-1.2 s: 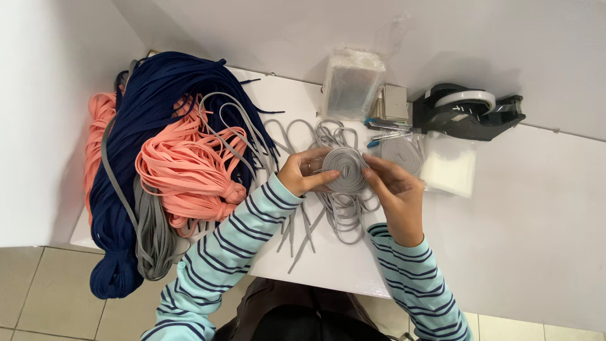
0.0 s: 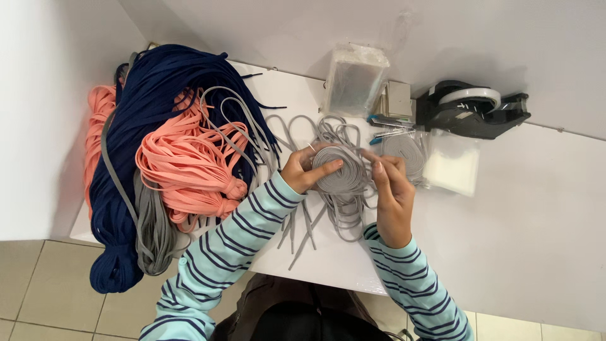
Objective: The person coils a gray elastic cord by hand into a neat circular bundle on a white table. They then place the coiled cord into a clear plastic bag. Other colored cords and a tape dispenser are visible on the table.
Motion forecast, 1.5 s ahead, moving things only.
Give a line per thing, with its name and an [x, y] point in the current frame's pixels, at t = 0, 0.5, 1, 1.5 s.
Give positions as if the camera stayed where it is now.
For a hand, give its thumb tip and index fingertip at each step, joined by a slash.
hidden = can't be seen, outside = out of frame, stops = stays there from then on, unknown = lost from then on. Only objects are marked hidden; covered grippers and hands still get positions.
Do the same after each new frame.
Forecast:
right hand: [379, 164]/[365, 150] [381, 182]/[362, 161] [369, 188]/[359, 162] [367, 186]/[356, 161]

